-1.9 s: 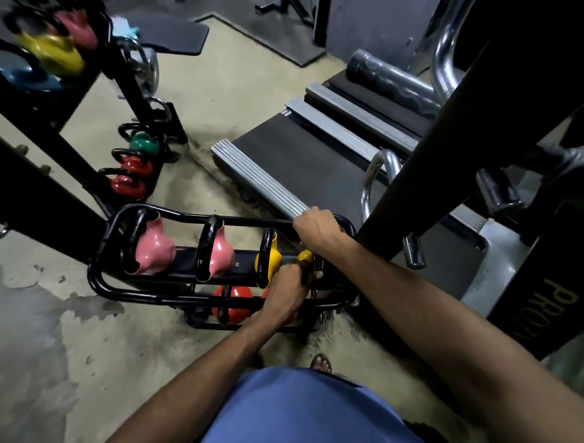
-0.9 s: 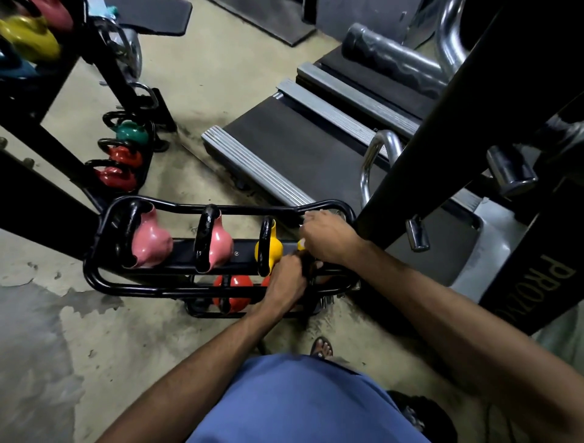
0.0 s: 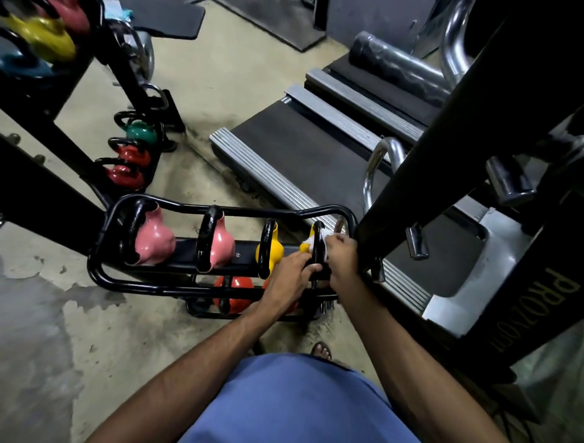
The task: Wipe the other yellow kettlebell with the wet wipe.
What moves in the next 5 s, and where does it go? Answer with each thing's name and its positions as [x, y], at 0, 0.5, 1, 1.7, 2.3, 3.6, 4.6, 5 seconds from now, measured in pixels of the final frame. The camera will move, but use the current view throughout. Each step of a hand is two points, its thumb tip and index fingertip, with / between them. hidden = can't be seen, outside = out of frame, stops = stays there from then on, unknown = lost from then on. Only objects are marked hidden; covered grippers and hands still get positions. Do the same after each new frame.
white wet wipe: [319, 237] [309, 250] [312, 254] [321, 243] [309, 242] [317, 264] [324, 258] [319, 271]
left hand: [317, 264]/[313, 267] [325, 280]/[316, 262] [310, 267]/[313, 268] [314, 276]/[316, 268] [300, 267]/[306, 272] [326, 233]/[326, 224] [324, 239]/[327, 225] [324, 241]/[326, 224]
right hand: [327, 241]/[321, 240] [315, 250]/[321, 249] [317, 251]/[319, 249] [321, 246]/[318, 242] [311, 262]/[312, 262] [321, 259]/[322, 260] [306, 269]/[309, 272] [320, 270]/[325, 266]

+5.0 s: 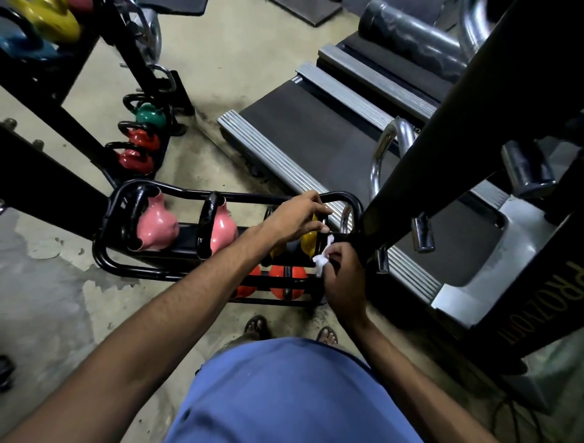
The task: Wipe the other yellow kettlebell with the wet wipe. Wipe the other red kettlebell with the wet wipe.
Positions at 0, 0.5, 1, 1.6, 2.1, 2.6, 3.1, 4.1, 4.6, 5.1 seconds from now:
white wet wipe: [321, 260] [324, 254] [325, 256] [326, 259] [332, 239] [328, 243] [297, 289] [228, 306] [242, 251] hidden
left hand: [328, 230]/[330, 212] [328, 230]/[331, 213] [324, 225]/[330, 215] [327, 230]/[331, 215] [328, 232]/[333, 215] [327, 231]/[329, 201] [296, 258]/[301, 243] [217, 311]/[222, 300] [233, 284]/[234, 263] [234, 282]/[235, 260]
right hand: [322, 260]/[327, 256] [324, 255]/[328, 251] [308, 260]/[311, 255] [328, 261]/[328, 241] [334, 238]/[323, 232] [329, 245]/[328, 235] [306, 291]/[312, 276] [232, 302]/[228, 303] [246, 249]/[242, 250] [230, 252]/[230, 249]

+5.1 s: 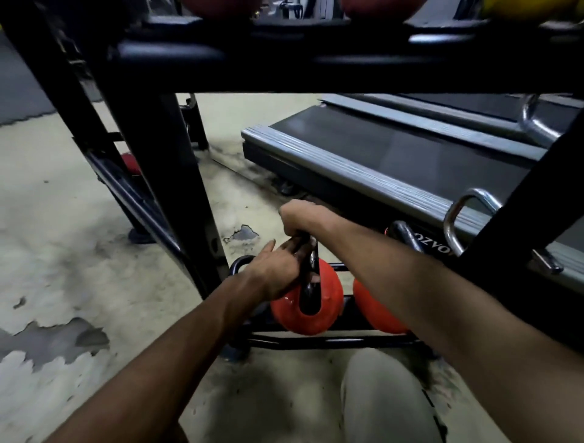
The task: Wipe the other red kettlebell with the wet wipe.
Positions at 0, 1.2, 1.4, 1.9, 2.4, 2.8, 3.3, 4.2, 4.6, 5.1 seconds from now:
white wet wipe: hidden [304, 222] [309, 225] [320, 233] [300, 219] [295, 244] [291, 239] [301, 256] [310, 237] [309, 244]
left hand: [316, 272]/[312, 234] [316, 273]/[311, 234] [306, 277]/[315, 245] [310, 269]/[312, 243] [309, 269]/[312, 242] [306, 301]/[314, 270] [310, 305]/[316, 268] [306, 325]/[312, 287] [300, 327]/[310, 287] [299, 331]/[311, 287]
right hand: [295, 229]/[292, 229] [309, 221]/[312, 221] [296, 232]/[298, 232] [317, 236]/[305, 242] [303, 222]/[308, 229] [297, 235]/[306, 235] [312, 247]/[293, 246] [318, 256]/[308, 255] [310, 239]/[309, 238] [309, 244]/[313, 243]

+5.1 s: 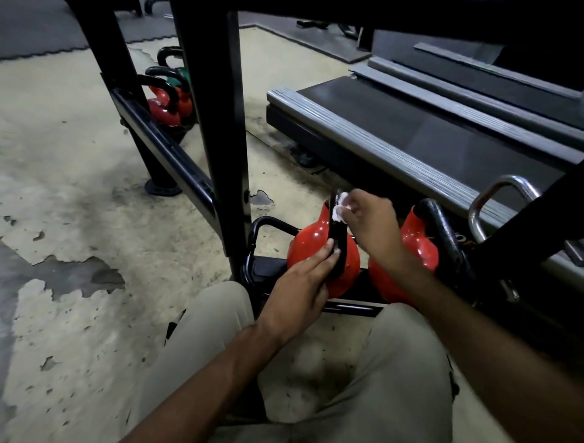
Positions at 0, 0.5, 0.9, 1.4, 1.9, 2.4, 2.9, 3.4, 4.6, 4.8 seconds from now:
white wet wipe: [340, 207] [346, 208] [336, 214] [324, 222] [318, 203] [349, 227] [335, 205] [324, 218] [321, 221] [349, 231]
left hand: [322, 288]/[339, 248] [313, 288]/[331, 250] [315, 287]/[324, 248] [319, 286]/[324, 251] [318, 282]/[323, 249] [319, 282]/[322, 247] [319, 285]/[321, 249] [323, 287]/[321, 255] [327, 282]/[323, 259] [326, 281]/[325, 259]
right hand: [341, 207]/[344, 208] [345, 212]/[341, 215] [325, 214]/[332, 214] [339, 225]/[321, 222] [321, 215]/[325, 218] [349, 232]/[336, 231] [337, 217]/[332, 213] [331, 225]/[330, 227] [332, 225]/[327, 230] [350, 236]/[342, 226]

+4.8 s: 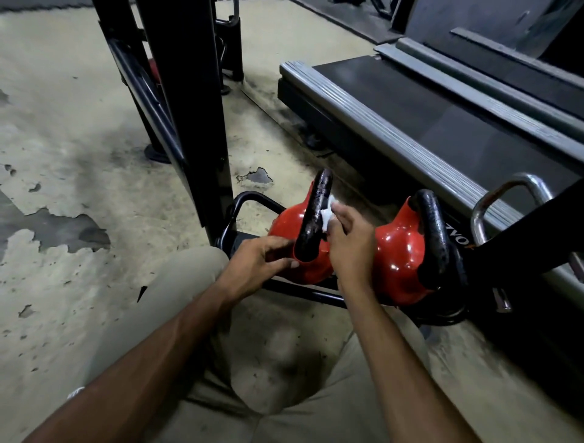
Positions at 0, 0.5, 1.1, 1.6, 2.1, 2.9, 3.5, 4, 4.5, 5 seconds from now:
white wet wipe: [328, 213] [317, 197] [316, 213] [326, 225] [314, 224] [296, 222] [301, 231] [306, 240] [322, 241] [294, 254]
right hand: [329, 219]/[322, 207] [318, 208]/[315, 200] [316, 227]/[314, 216] [324, 227]/[315, 223] [290, 229]/[300, 233] [318, 233]/[308, 219] [290, 234]/[304, 237] [310, 248]/[310, 243] [320, 240]/[314, 230] [303, 251]/[302, 253]

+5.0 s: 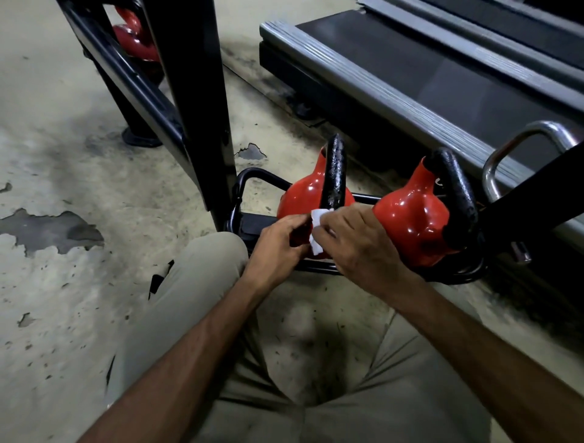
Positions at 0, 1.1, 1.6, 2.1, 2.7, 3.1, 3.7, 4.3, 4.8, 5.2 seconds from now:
white wet wipe: [318, 228] [349, 192] [340, 143] [335, 134] [350, 178] [391, 197] [427, 157] [424, 175] [429, 172] [457, 153]
left hand: [314, 247]/[317, 225] [320, 238]/[315, 187] [320, 225]/[338, 178] [314, 225]/[338, 182] [320, 220]/[335, 170] [369, 211]/[385, 169] [451, 235]/[458, 178] [469, 234]/[461, 183] [467, 233]/[457, 181] [463, 234]/[453, 182]
right hand: [330, 225]/[326, 227] [344, 198]/[328, 193] [343, 145]/[337, 147] [324, 163]/[330, 175] [350, 183]/[335, 188] [403, 188]/[392, 180] [433, 155]/[433, 159] [443, 176]/[437, 179] [433, 169]/[436, 173] [459, 159]/[452, 153]

